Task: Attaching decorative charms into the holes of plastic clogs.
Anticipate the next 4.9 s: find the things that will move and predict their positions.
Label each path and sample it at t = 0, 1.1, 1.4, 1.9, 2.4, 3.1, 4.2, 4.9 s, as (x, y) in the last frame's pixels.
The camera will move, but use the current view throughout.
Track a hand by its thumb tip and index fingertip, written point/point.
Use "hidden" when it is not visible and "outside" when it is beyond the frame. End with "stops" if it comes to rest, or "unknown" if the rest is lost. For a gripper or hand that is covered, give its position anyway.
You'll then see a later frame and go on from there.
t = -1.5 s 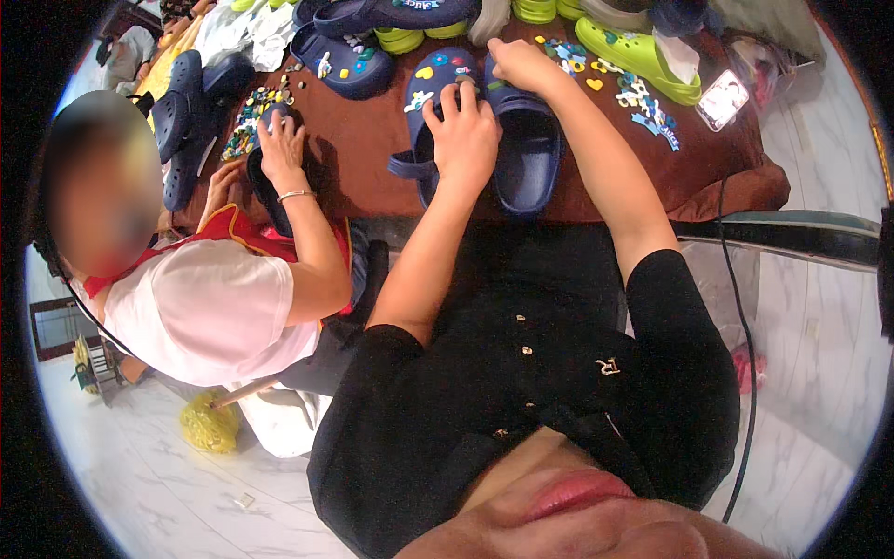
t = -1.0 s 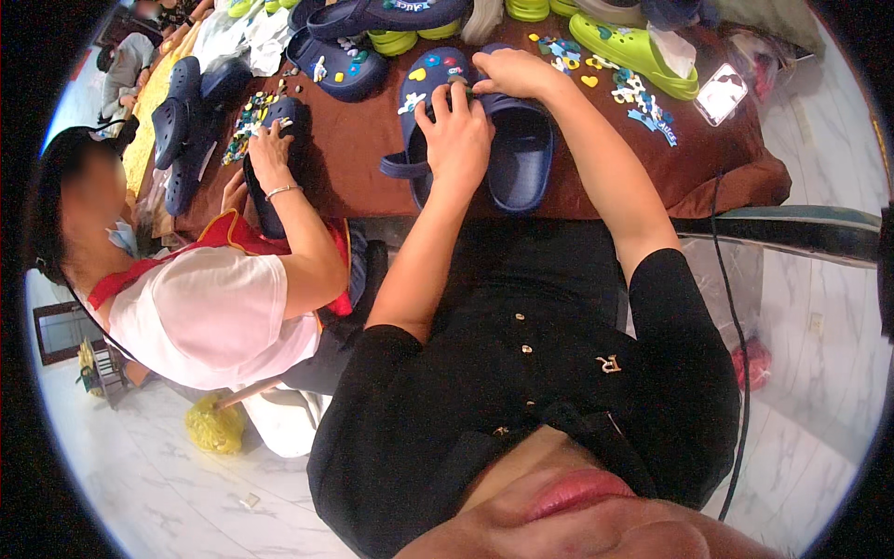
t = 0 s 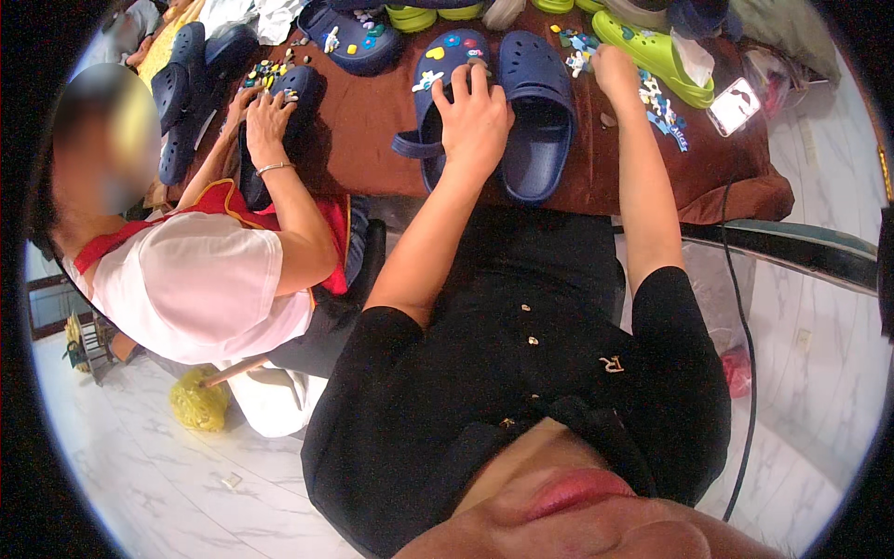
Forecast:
yellow heart charm: (434, 53) (434, 53) (434, 53) (434, 53) (434, 53) hidden (470, 20) hidden
left hand: (504, 111)/(493, 95) (504, 107)/(493, 97) (505, 110)/(493, 96) (500, 109)/(488, 100) (501, 113)/(489, 97) (447, 69)/(423, 63) (427, 67)/(419, 71) (431, 77)/(418, 75)
right hand: (593, 57)/(597, 57) (461, 45)/(474, 33) (465, 40)/(471, 28) (432, 42)/(455, 35) (447, 38)/(450, 25) (415, 56)/(439, 44) (470, 5)/(476, 22) (461, 50)/(469, 41)

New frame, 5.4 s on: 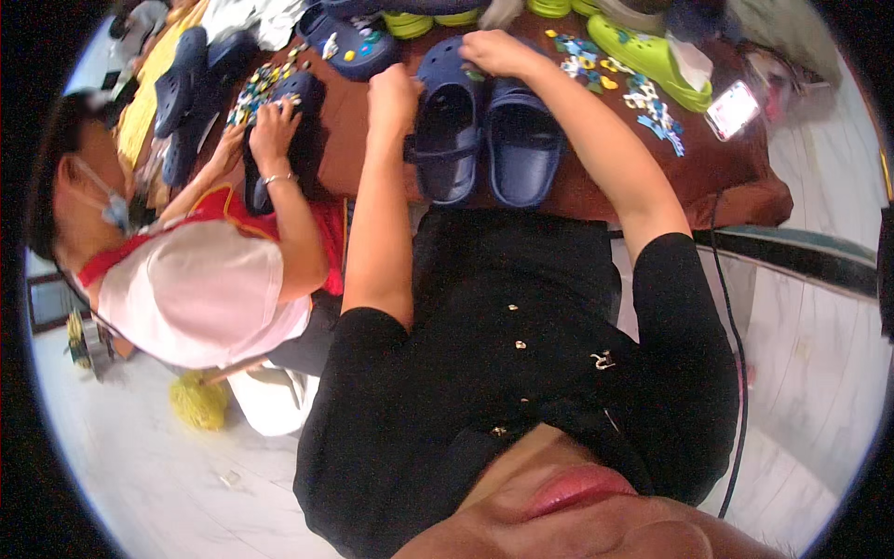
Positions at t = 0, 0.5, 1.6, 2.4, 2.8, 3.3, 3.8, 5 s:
white and blue figure charm: hidden (413, 89) (410, 91) (482, 27) (563, 64) (570, 72) stops
yellow heart charm: hidden hidden (490, 80) (606, 68) hidden hidden hidden hidden
left hand: (418, 83)/(408, 82) (406, 90)/(405, 90) (404, 93)/(404, 91) (470, 25)/(478, 17) (567, 50)/(576, 46) (558, 53)/(564, 46) (461, 45)/(466, 31) (466, 48)/(467, 39)
right hand: (457, 59)/(472, 60) (463, 62)/(467, 55) (474, 76)/(465, 72) (589, 47)/(580, 45) (599, 55)/(594, 52) (600, 54)/(605, 58) (587, 55)/(592, 56) (585, 66)/(587, 58)

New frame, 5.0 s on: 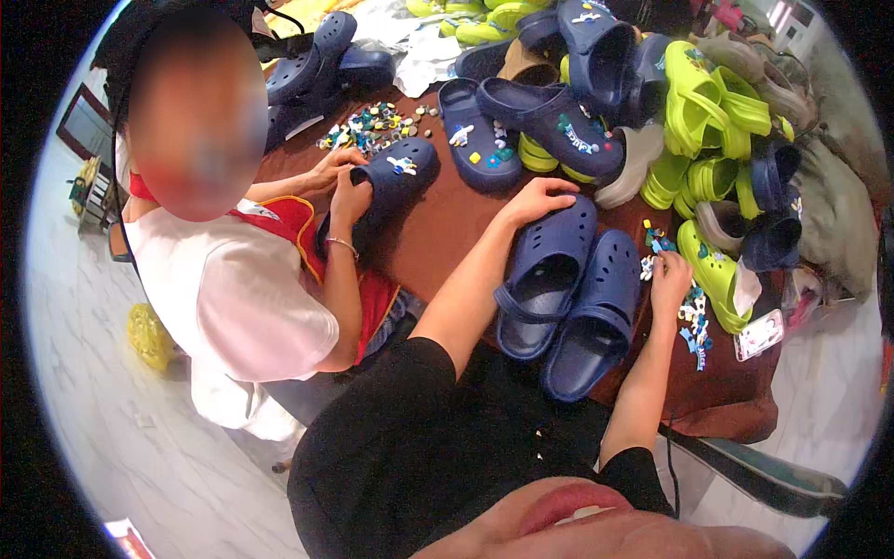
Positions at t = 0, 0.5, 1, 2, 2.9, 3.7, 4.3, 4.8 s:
blue Alice name charm: hidden hidden hidden hidden (636, 212) (562, 208) (564, 212) (566, 202)
left hand: (575, 204)/(578, 193) (575, 206)/(578, 194) (579, 206)/(578, 197) (576, 203)/(579, 202) (575, 195)/(581, 197) (573, 184)/(579, 190) (578, 201)/(579, 190) (574, 213)/(579, 176)
right hand: (660, 261)/(665, 254) (647, 240)/(651, 226) (660, 227)/(661, 223) (666, 239)/(668, 231) (643, 222)/(644, 215) (574, 207)/(576, 202) (570, 210)/(581, 187) (572, 205)/(579, 187)

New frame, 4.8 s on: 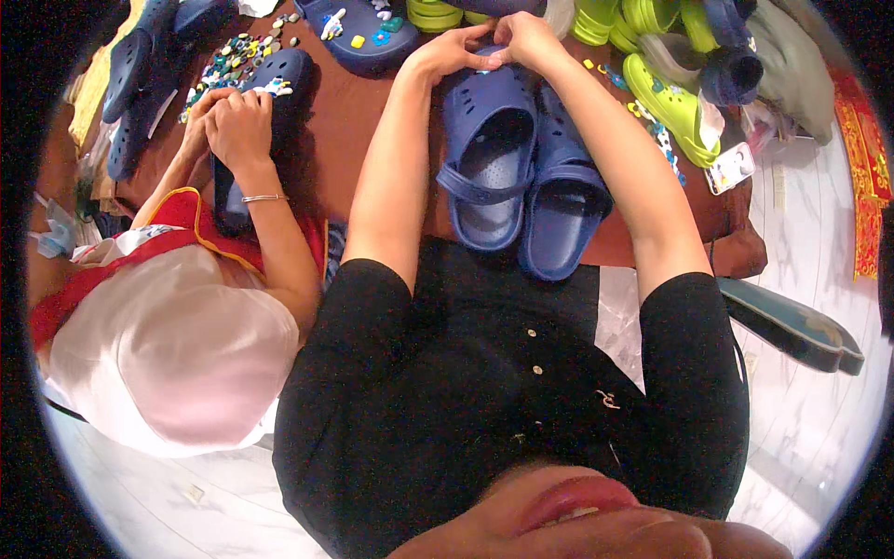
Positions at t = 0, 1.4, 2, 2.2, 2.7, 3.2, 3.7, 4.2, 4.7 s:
green leaf-shaped charm: hidden (597, 84) (597, 84) (597, 84) (597, 84) (595, 83) (587, 72) (471, 83) (465, 95)
left hand: (501, 68)/(494, 28) (503, 62)/(500, 44) (497, 47)/(497, 39) (506, 61)/(505, 45) (506, 62)/(500, 42) (504, 63)/(499, 45) (503, 55)/(501, 44) (481, 34)/(491, 36) (479, 40)/(486, 31)
right hand: (495, 61)/(498, 40) (615, 120)/(624, 111) (608, 83)/(611, 80) (641, 99)/(647, 97) (610, 99)/(614, 84) (598, 86)/(601, 75) (586, 71)/(586, 61) (472, 83)/(472, 74) (464, 95)/(469, 81)

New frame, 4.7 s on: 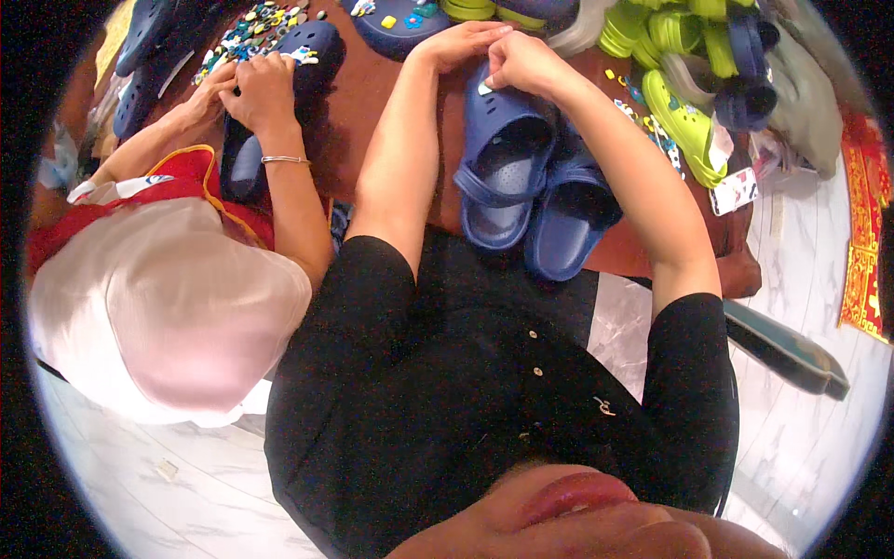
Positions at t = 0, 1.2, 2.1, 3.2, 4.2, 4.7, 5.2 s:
navy blue clog: (504, 148) (464, 155) (483, 139) (487, 143) (500, 147) stops
green leaf-shaped charm: (485, 88) (447, 96) (488, 88) stops
right hand: (484, 88)/(490, 75) (469, 78)/(472, 68) (615, 136)/(623, 133) (644, 141)/(652, 134) (625, 96)/(627, 95) (639, 132)/(642, 127) (622, 120)/(626, 114)

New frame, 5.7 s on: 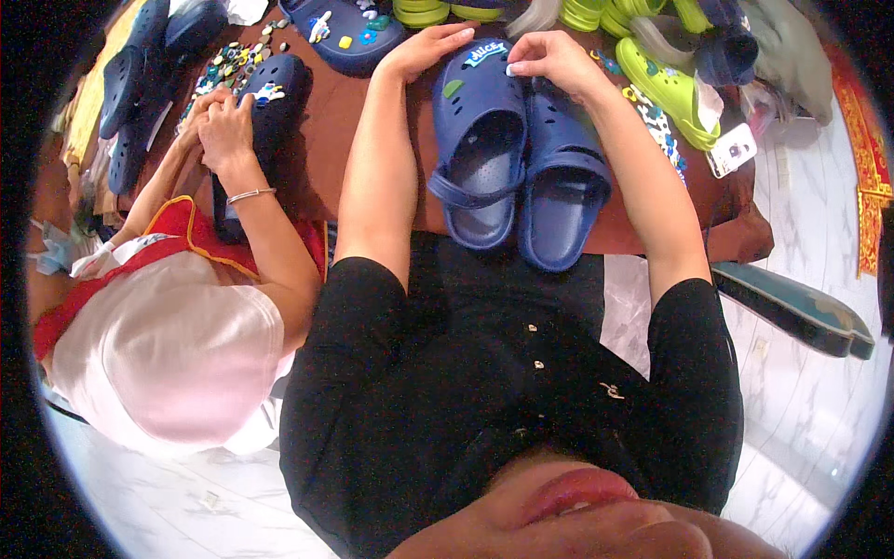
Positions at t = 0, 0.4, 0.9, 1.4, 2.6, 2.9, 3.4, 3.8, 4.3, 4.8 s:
navy blue clog: (481, 140) (481, 132) (485, 136) (472, 139) (469, 133) (469, 133) (470, 134) (465, 133) (468, 136) (461, 139)
left hand: (477, 34)/(479, 28) (483, 31)/(488, 22) (502, 41)/(511, 29) (487, 45)/(496, 35) (484, 41)/(490, 34) unknown
right hand: (513, 71)/(513, 65) (510, 66)/(524, 58) (505, 69)/(519, 51) (501, 74)/(517, 49) (497, 53)/(495, 46) (492, 72)/(493, 58) (490, 71)/(493, 58) (492, 76)/(508, 47) (476, 80)/(487, 43) (479, 78)/(475, 47)

